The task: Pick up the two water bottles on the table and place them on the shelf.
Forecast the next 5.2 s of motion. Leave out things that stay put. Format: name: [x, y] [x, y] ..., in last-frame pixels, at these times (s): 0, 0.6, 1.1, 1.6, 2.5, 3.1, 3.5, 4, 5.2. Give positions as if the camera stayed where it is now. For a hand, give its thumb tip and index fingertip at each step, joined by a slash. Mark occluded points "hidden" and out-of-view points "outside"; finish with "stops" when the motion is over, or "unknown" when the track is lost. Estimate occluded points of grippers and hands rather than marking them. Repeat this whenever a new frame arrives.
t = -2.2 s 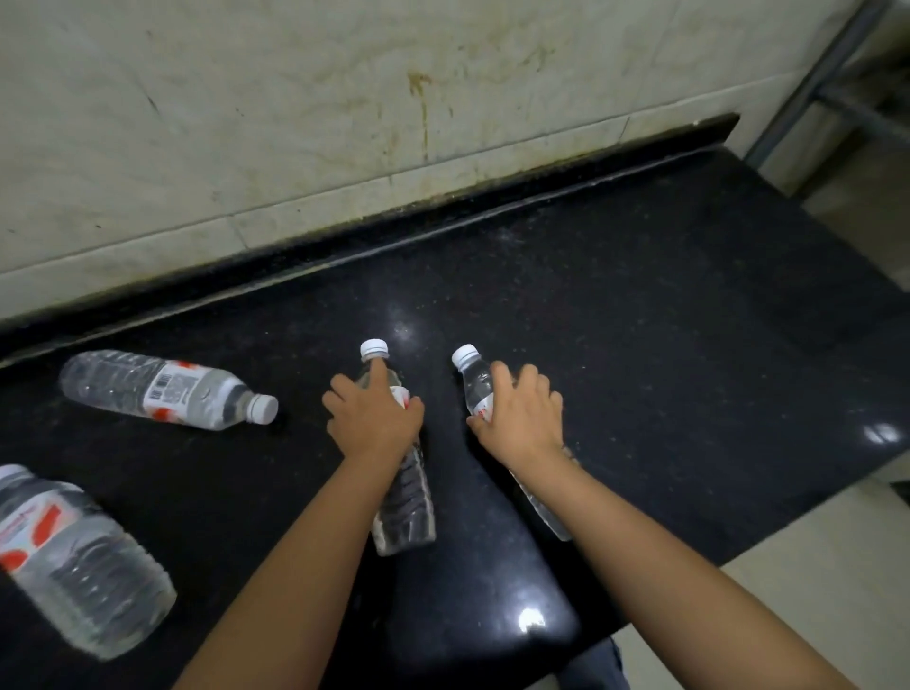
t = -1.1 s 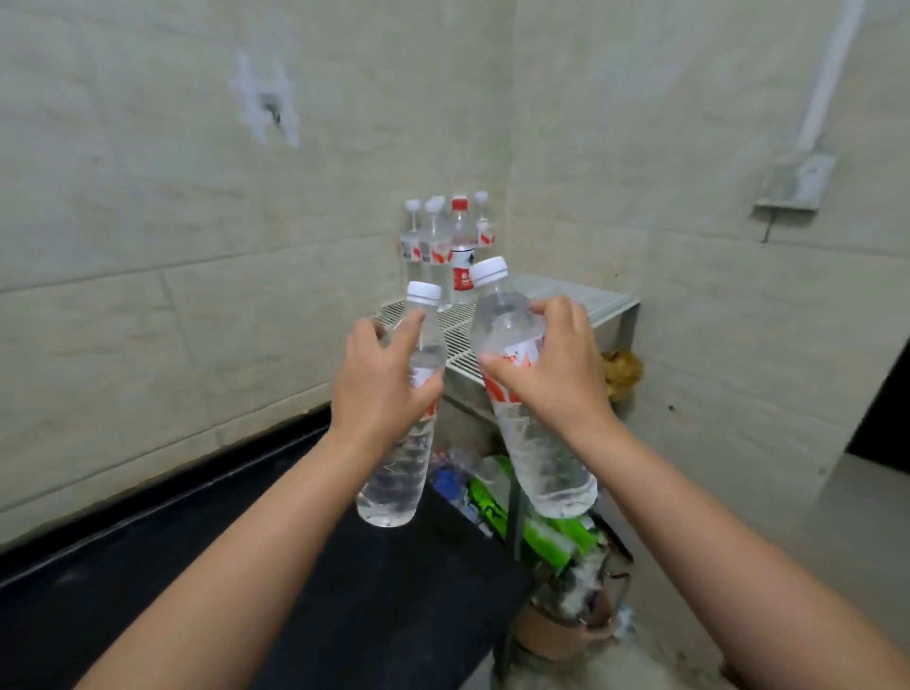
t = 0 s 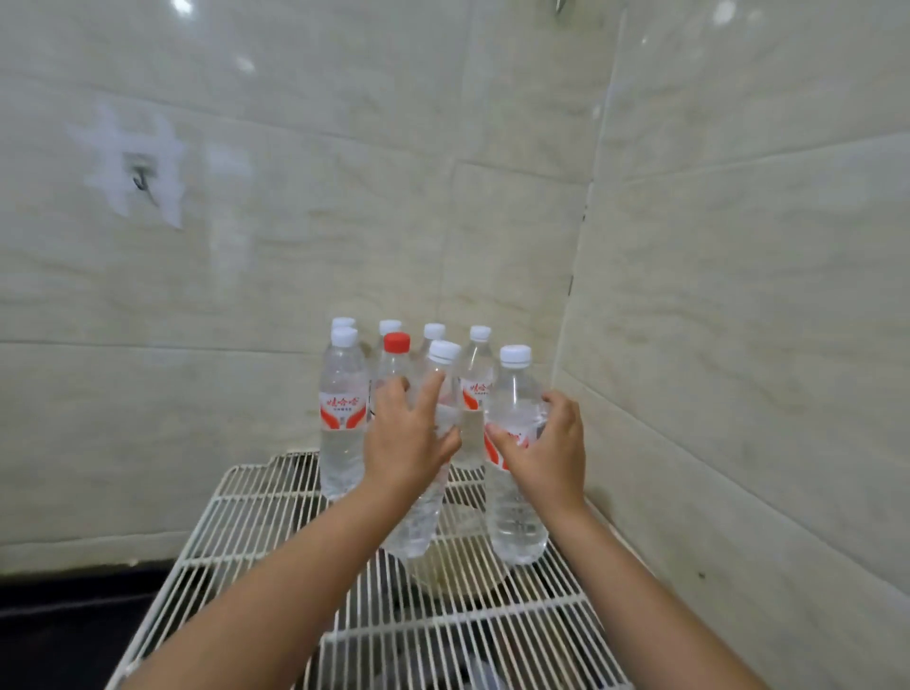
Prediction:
clear water bottle with white cap: [425, 452] [437, 435] [432, 438] [443, 429] [462, 426] [444, 417] [447, 417] [449, 418] hidden
clear water bottle with white cap: [516, 455] [525, 442] [528, 448] [517, 444] [511, 433] [487, 414] [487, 414] [487, 415] hidden
left hand: [458, 422]/[434, 359] [464, 417]/[430, 365] [457, 359]/[443, 324] [467, 350]/[457, 325] [477, 371]/[486, 337] [444, 350]/[461, 327] [462, 368]/[462, 326] [461, 360]/[461, 315] unknown
right hand: [491, 427]/[539, 394] [505, 420]/[549, 391] [520, 374]/[514, 349] [510, 367]/[533, 363] [505, 359]/[519, 357] [487, 351]/[484, 335] [486, 351]/[486, 331] [484, 357]/[492, 325] unknown

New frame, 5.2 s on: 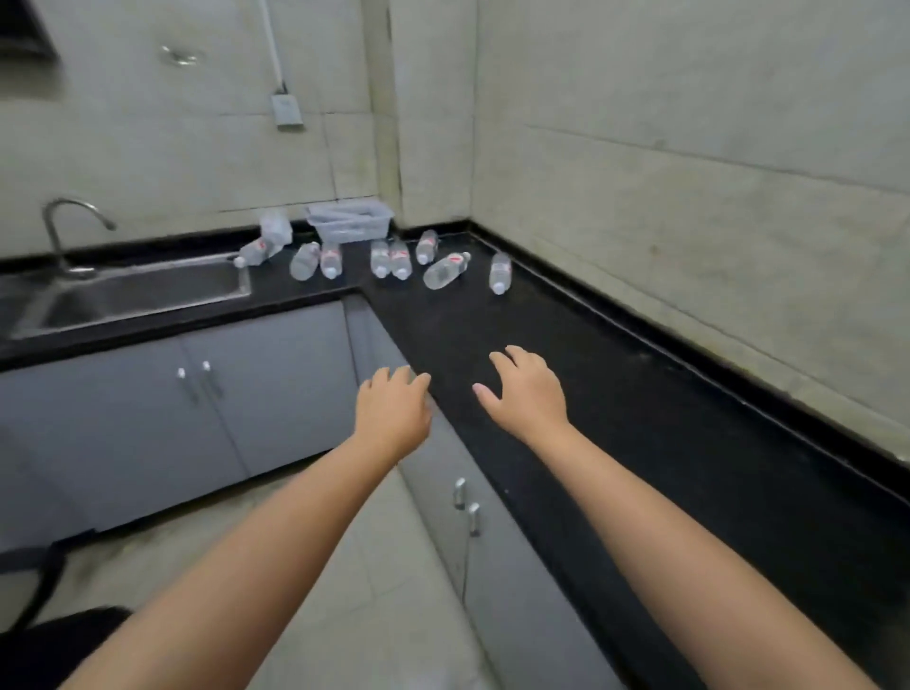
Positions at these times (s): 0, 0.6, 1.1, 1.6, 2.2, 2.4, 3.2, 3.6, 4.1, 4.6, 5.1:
clear water bottle with white cap: [446, 270] [446, 270] [446, 270] [444, 270] [442, 279] [443, 293] [442, 297] [455, 300] [534, 313] [909, 358] outside
clear water bottle with white cap: [500, 272] [500, 272] [500, 272] [492, 268] [467, 307] [462, 327] [460, 323] [470, 328] [544, 370] outside hidden
left hand: [421, 399]/[421, 374] [373, 328]/[375, 317] [421, 276]/[420, 272] [450, 270]/[451, 257] [439, 281]/[451, 268] [436, 294]/[454, 284] [454, 288]/[455, 283] [466, 292]/[468, 285] [538, 310]/[549, 280] [903, 394]/[909, 307] outside
right hand: [475, 382]/[494, 349] [429, 316]/[442, 304] [467, 280]/[480, 276] [478, 266]/[497, 262] [468, 298]/[470, 289] [459, 325]/[451, 312] [465, 297]/[486, 301] [475, 298]/[502, 301] [526, 315]/[574, 315] outside unknown

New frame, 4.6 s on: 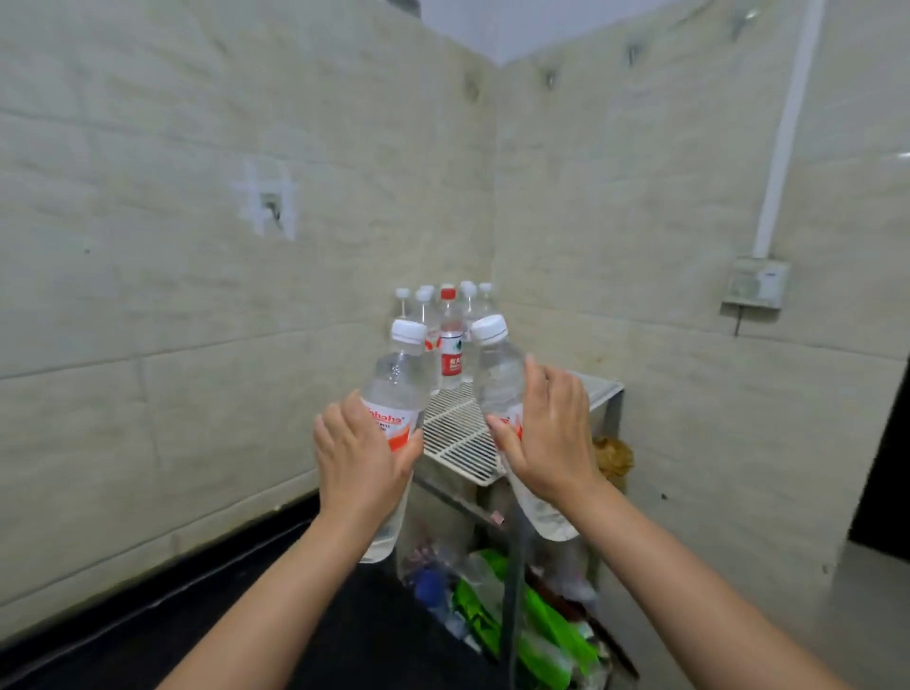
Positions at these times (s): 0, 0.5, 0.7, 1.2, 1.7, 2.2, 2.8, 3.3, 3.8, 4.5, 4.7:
clear water bottle with white cap: [390, 441] [449, 353] [456, 349] [450, 351] [469, 344] [460, 352] [466, 349] [465, 347] stops
clear water bottle with white cap: [520, 431] [526, 338] [507, 340] [489, 342] [497, 342] [504, 343] [506, 343] [493, 347] [472, 342] stops
left hand: [416, 457]/[357, 418] [470, 339]/[427, 328] [466, 335]/[434, 327] [460, 341]/[424, 336] [458, 299]/[445, 280] [457, 299]/[436, 298] [465, 305]/[445, 297] [458, 300]/[444, 290] [453, 299]/[440, 290] [456, 306]/[442, 282] [452, 302]/[441, 279]
right hand: [492, 407]/[530, 361] [513, 315]/[524, 297] [494, 323]/[504, 298] [483, 327]/[487, 301] [498, 295]/[484, 283] [488, 295]/[498, 290] [492, 307]/[506, 303] [484, 304]/[478, 302] [466, 302]/[456, 297] [469, 302]/[453, 285] [468, 302]/[458, 278]

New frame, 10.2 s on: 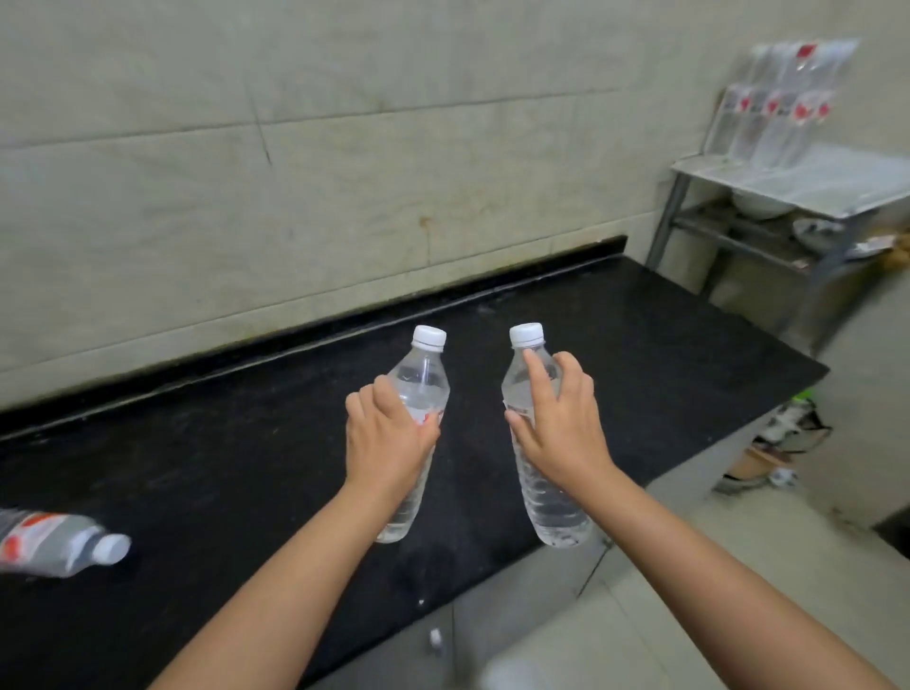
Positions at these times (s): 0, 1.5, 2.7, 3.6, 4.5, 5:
clear water bottle with white cap: [409, 434] outside [869, 106] [871, 110] [889, 111] [881, 108]
clear water bottle with white cap: [545, 438] outside outside outside outside outside
left hand: [431, 419]/[382, 394] outside [887, 92]/[855, 77] [897, 55]/[878, 44] outside/[892, 50] outside/[893, 47]
right hand: [505, 423]/[527, 364] outside outside outside outside outside

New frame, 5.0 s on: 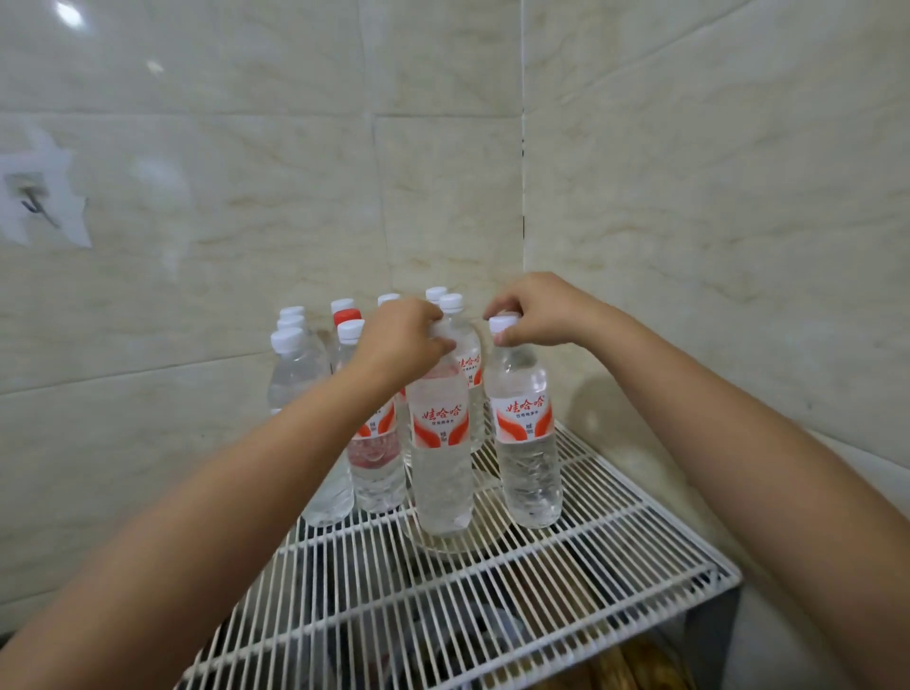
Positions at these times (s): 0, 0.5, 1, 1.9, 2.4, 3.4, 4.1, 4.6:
clear water bottle with white cap: [439, 427] [423, 407] [424, 405] hidden hidden hidden hidden hidden
clear water bottle with white cap: [522, 424] [472, 396] [473, 394] hidden hidden hidden hidden hidden
left hand: [452, 332]/[437, 315] [427, 322]/[410, 318] [427, 329]/[411, 317] outside unknown
right hand: [492, 334]/[478, 313] [457, 323]/[442, 302] [452, 320]/[439, 297] outside unknown

